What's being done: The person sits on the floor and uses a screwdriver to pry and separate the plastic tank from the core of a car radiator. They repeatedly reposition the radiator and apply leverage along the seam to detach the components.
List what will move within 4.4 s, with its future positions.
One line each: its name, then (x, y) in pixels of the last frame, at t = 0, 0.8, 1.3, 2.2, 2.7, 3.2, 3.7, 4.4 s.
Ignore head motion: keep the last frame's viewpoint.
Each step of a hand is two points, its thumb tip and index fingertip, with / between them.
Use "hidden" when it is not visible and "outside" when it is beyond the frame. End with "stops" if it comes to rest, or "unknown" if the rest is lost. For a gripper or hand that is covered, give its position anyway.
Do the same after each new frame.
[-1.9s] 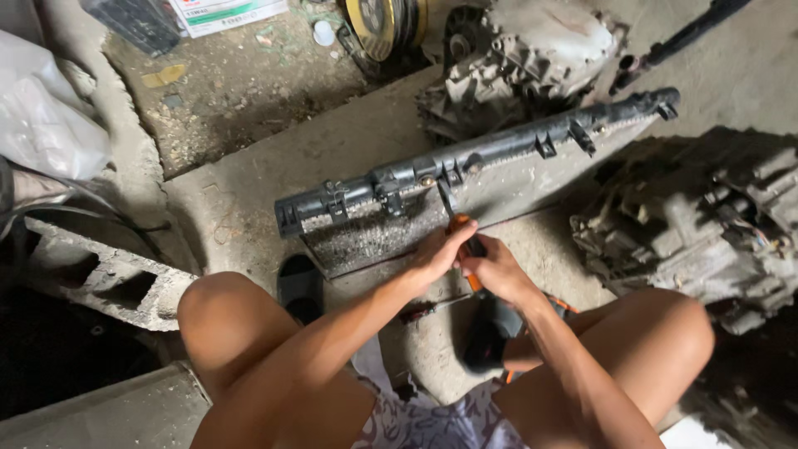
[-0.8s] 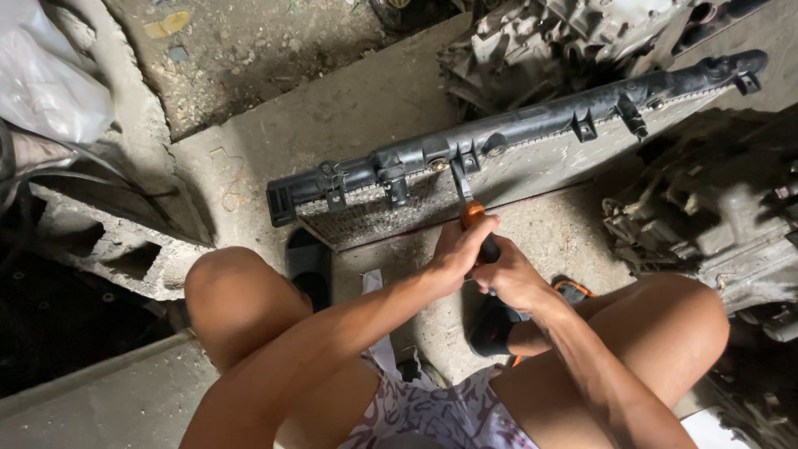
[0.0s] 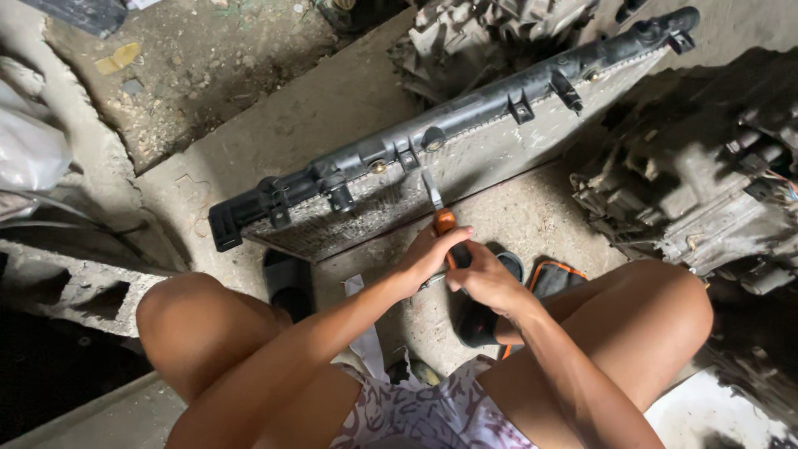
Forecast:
orange and black handled pliers: (445, 224) (465, 196) (467, 195) (512, 167) (515, 167) (519, 164) (529, 161) (535, 154)
left hand: (469, 231)/(462, 240) (487, 202)/(482, 211) (488, 193)/(482, 209) (536, 167)/(529, 187) (540, 165)/(534, 196) (543, 157)/(539, 185) (556, 158)/(549, 178) (560, 149)/(549, 174)
right hand: (451, 281)/(457, 249) (471, 256)/(472, 223) (471, 254)/(471, 217) (530, 223)/(529, 183) (537, 225)/(523, 201) (541, 224)/(534, 216) (548, 221)/(537, 188) (556, 216)/(542, 211)

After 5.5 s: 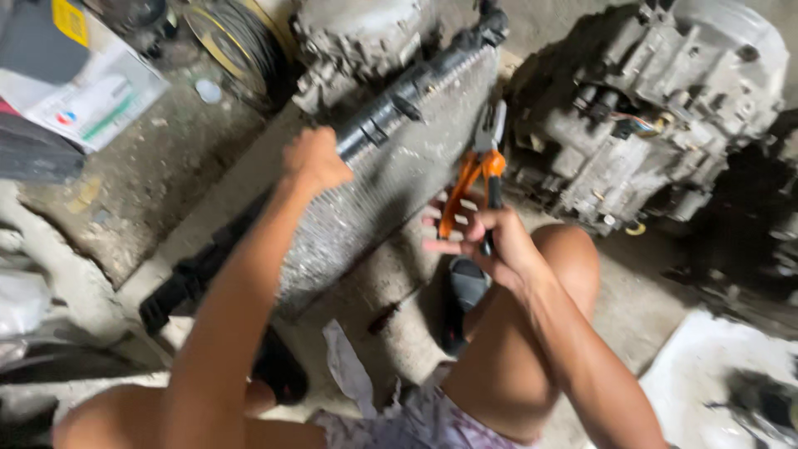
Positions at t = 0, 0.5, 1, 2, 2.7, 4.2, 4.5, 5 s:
car radiator with black plastic tank: (355, 187) (339, 197) (281, 234) (265, 244) (222, 237) stops
orange and black handled pliers: (484, 168) (537, 153) (529, 147) (502, 160) (415, 231) (417, 220) stops
left hand: (346, 174)/(330, 146) (325, 193)/(320, 167) (257, 241)/(250, 210) (250, 249)/(242, 208) (312, 252)/(316, 241) (428, 214)/(430, 221) (430, 219)/(437, 234) (428, 216)/(430, 228)
right hand: (476, 231)/(444, 191) (511, 196)/(489, 162) (502, 219)/(476, 162) (485, 226)/(464, 181) (437, 285)/(416, 268) (434, 268)/(445, 254) (435, 267)/(432, 260) (440, 268)/(435, 252)

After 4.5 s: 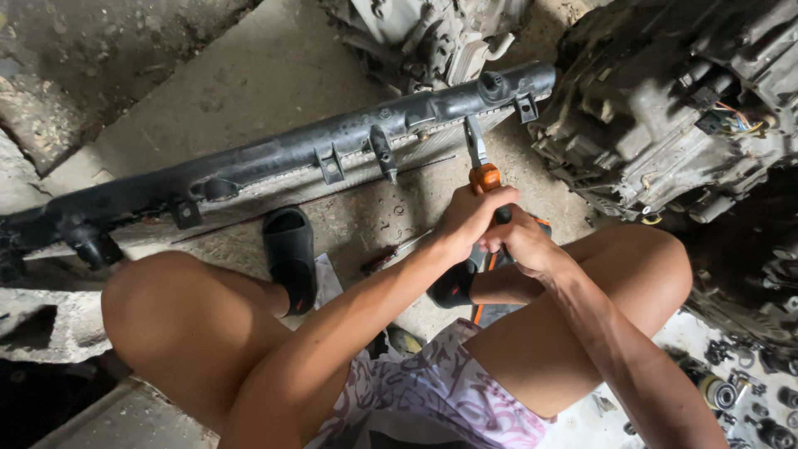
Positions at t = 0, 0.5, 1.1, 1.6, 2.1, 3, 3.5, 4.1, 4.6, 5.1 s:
orange and black handled pliers: (485, 181) (486, 180) (493, 185) (495, 178) (495, 179) (502, 181) (506, 173) (508, 172) (510, 171) (513, 166)
left hand: (515, 192)/(510, 207) (512, 187)/(504, 199) (518, 194)/(503, 188) (522, 188)/(502, 183) (522, 187)/(516, 198) (524, 191)/(511, 187) (532, 181)/(514, 175) (534, 180)/(519, 179) (534, 179)/(522, 188) (538, 177)/(524, 200)
right hand: (488, 239)/(482, 229) (492, 241)/(483, 219) (499, 246)/(498, 225) (501, 240)/(498, 214) (502, 240)/(505, 212) (503, 243)/(509, 224) (507, 237)/(505, 216) (512, 237)/(514, 207) (513, 237)/(506, 208) (517, 229)/(507, 212)

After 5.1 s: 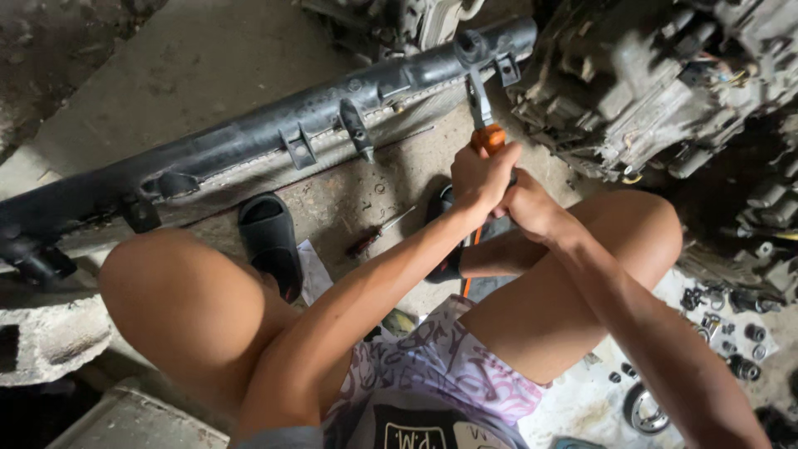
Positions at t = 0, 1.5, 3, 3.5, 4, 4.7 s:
orange and black handled pliers: (489, 141) (526, 128) (526, 125) (525, 120) (526, 118) (516, 122)
left hand: (514, 151)/(502, 174) (561, 131)/(541, 136) (553, 132)/(538, 138) (553, 126)/(545, 137) (558, 120)/(546, 129) (552, 118)/(539, 129)
right hand: (496, 203)/(485, 187) (530, 189)/(524, 174) (532, 191)/(523, 170) (534, 185)/(528, 164) (534, 186)/(527, 157) (523, 186)/(515, 159)

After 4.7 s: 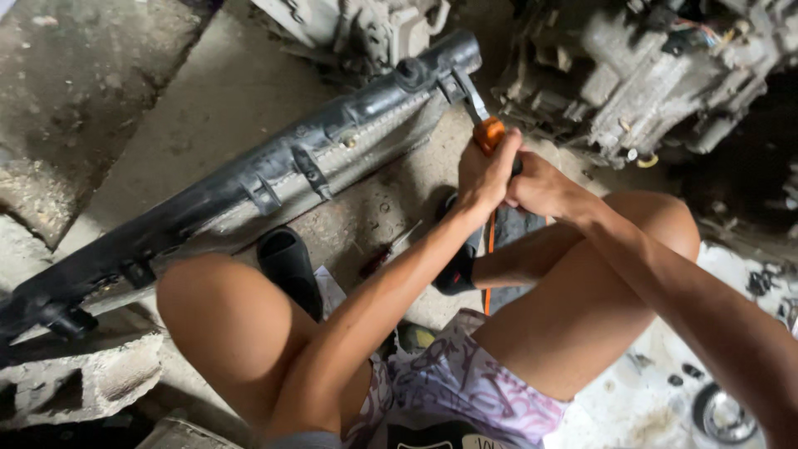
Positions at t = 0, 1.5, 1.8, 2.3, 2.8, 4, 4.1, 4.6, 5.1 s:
car radiator with black plastic tank: (224, 210) (224, 210) (224, 210) (249, 208) (251, 205) outside outside outside outside
orange and black handled pliers: (490, 135) (497, 151) (551, 106) (616, 52) (609, 43) (610, 36) (606, 27) (563, 7) outside
left hand: (519, 128)/(514, 138) (483, 144)/(498, 171) (377, 206)/(382, 200) (194, 188)/(202, 197) (180, 168)/(211, 184) outside outside unknown
right hand: (509, 197)/(501, 169) (510, 207)/(491, 188) (543, 167)/(509, 130) (549, 99)/(559, 49) (555, 87)/(559, 32) (574, 77)/(616, 4) (565, 75)/(605, 6) (517, 63)/outside (565, 47)/outside

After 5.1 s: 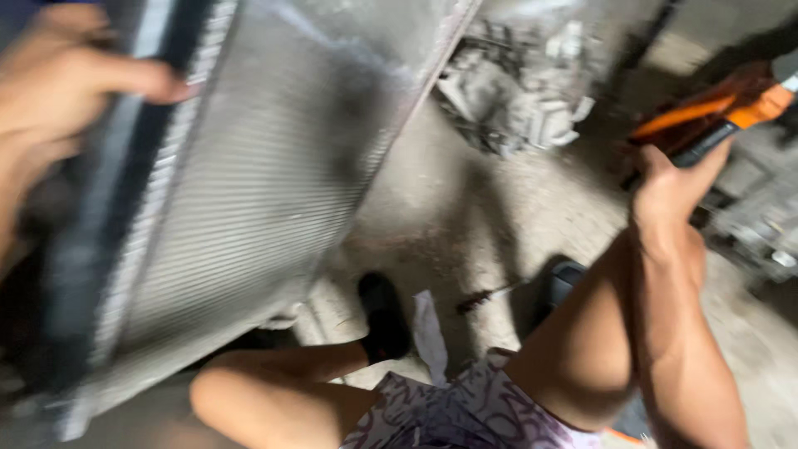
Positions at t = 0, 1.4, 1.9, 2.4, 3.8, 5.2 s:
car radiator with black plastic tank: (237, 162) (424, 167) (421, 153) (406, 152) (351, 170) (357, 170)
orange and black handled pliers: (729, 112) outside (736, 139) (667, 134) (465, 192) (468, 235)
left hand: (170, 101)/(158, 69) (378, 196)/(383, 174) (393, 181)/(397, 165) (391, 180)/(395, 165) (408, 180)/(398, 136) (410, 184)/(400, 138)
right hand: (650, 154)/(713, 106) (726, 185)/outside (686, 177)/(747, 110) (645, 178)/(675, 108) (455, 237)/(458, 214) (463, 274)/(466, 262)

